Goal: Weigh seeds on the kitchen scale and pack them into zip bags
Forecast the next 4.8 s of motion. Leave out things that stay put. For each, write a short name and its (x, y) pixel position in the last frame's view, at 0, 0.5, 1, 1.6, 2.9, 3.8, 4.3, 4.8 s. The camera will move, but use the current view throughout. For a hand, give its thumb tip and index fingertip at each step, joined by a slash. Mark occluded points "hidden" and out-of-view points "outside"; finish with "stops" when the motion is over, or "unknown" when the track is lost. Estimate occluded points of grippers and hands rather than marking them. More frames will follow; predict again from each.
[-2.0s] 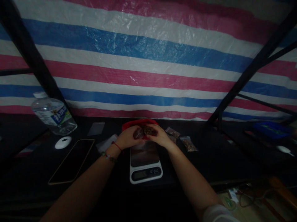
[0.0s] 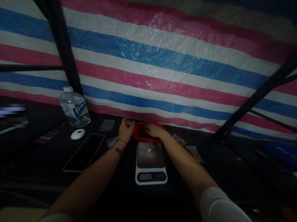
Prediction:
right hand: (145, 130)/(142, 130) (143, 137)/(140, 134) (143, 139)/(140, 135) (148, 135)/(145, 132) (150, 133)/(146, 134) (150, 137)/(145, 134) (150, 135)/(146, 135) (149, 138)/(145, 135)

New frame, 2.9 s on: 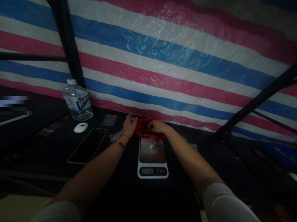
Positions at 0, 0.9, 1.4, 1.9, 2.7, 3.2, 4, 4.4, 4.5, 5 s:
right hand: (152, 130)/(148, 130) (152, 134)/(146, 130) (152, 131)/(148, 131) (151, 134)/(147, 132) (151, 132)/(147, 132) (151, 131)/(149, 130) (152, 143)/(149, 142) (153, 143)/(149, 143) (153, 143)/(150, 143) (153, 146)/(149, 139)

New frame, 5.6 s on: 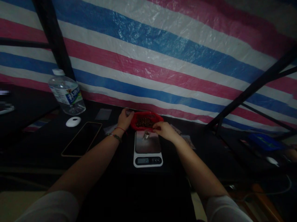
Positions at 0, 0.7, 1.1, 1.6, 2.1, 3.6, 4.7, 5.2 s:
left hand: (133, 112)/(130, 109) (138, 117)/(134, 113) stops
right hand: (154, 132)/(151, 131) (149, 128)/(145, 125) (149, 128)/(147, 127) (149, 127)/(146, 126) (148, 127)/(146, 125) (148, 124)/(146, 123) (147, 133)/(140, 129) (152, 127)/(147, 126)

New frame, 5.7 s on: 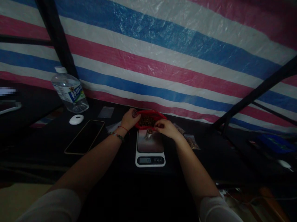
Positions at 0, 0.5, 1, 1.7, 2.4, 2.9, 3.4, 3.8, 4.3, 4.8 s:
small clear plastic cup: (148, 134) (148, 134) (148, 134) (148, 134) (148, 133) (150, 130) (157, 124) (155, 126) (154, 124) (156, 121)
clear zip bag of seeds: (135, 113) (134, 114) (135, 114) (135, 114) (134, 114) (136, 114) (149, 125) (151, 128) (149, 126) (147, 122)
left hand: (140, 115)/(137, 112) (140, 115)/(137, 112) (140, 115)/(137, 112) (140, 115)/(137, 112) (140, 115)/(137, 112) (142, 117)/(139, 111) (154, 130)/(154, 122) (156, 132)/(157, 122) (158, 131)/(157, 123) (155, 128)/(153, 118)
right hand: (156, 129)/(154, 128) (153, 131)/(151, 127) (151, 135)/(148, 127) (152, 133)/(151, 132) (151, 133)/(150, 132) (150, 134)/(149, 126) (155, 128)/(159, 120) (156, 128)/(156, 123) (159, 128)/(156, 121) (158, 126)/(158, 117)

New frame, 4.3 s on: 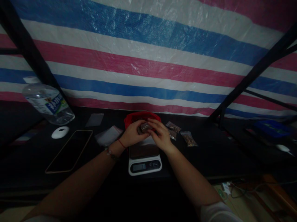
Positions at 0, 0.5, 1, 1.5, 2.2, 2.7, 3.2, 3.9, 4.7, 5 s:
small clear plastic cup: (145, 126) (147, 123) (149, 122) (143, 128) (148, 123) (143, 134) (140, 140) stops
clear zip bag of seeds: (140, 129) (138, 125) (132, 120) (139, 129) (136, 124) (120, 115) (122, 117) stops
left hand: (150, 134)/(149, 125) (146, 130)/(144, 120) (140, 123)/(136, 115) (147, 133)/(147, 122) (144, 127)/(141, 117) (128, 114)/(123, 110) unknown
right hand: (149, 130)/(146, 123) (149, 129)/(148, 118) (150, 128)/(153, 118) (147, 132)/(143, 127) (150, 129)/(149, 118) (145, 138)/(141, 129) (150, 130)/(146, 126) (153, 122)/(151, 122) (159, 160)/(164, 160) (157, 162)/(162, 163)

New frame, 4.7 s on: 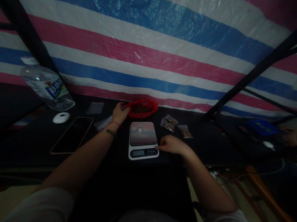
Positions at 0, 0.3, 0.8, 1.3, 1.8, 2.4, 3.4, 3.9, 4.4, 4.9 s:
clear zip bag of seeds: (123, 107) (124, 107) (123, 106) (123, 106) (122, 106) (122, 106) (125, 112) (125, 114) (140, 112) (151, 109)
red plastic bag of seeds: (142, 108) (142, 108) (142, 108) (142, 108) (142, 108) (142, 111) (140, 117) stops
left hand: (129, 108)/(125, 104) (129, 108)/(125, 104) (128, 108)/(124, 103) (128, 108)/(124, 103) (128, 107)/(123, 103) (127, 107)/(122, 102) (132, 113)/(132, 108) (120, 100)/(135, 101) (141, 119)/(143, 110) (144, 120)/(143, 112)
right hand: (156, 148)/(162, 149) (154, 150)/(159, 152) (154, 151)/(159, 152) (154, 150)/(159, 152) (158, 120)/(155, 120) (149, 118)/(147, 119) (151, 117)/(148, 116) (147, 113)/(143, 107) (147, 111)/(147, 111) (158, 107)/(158, 107)

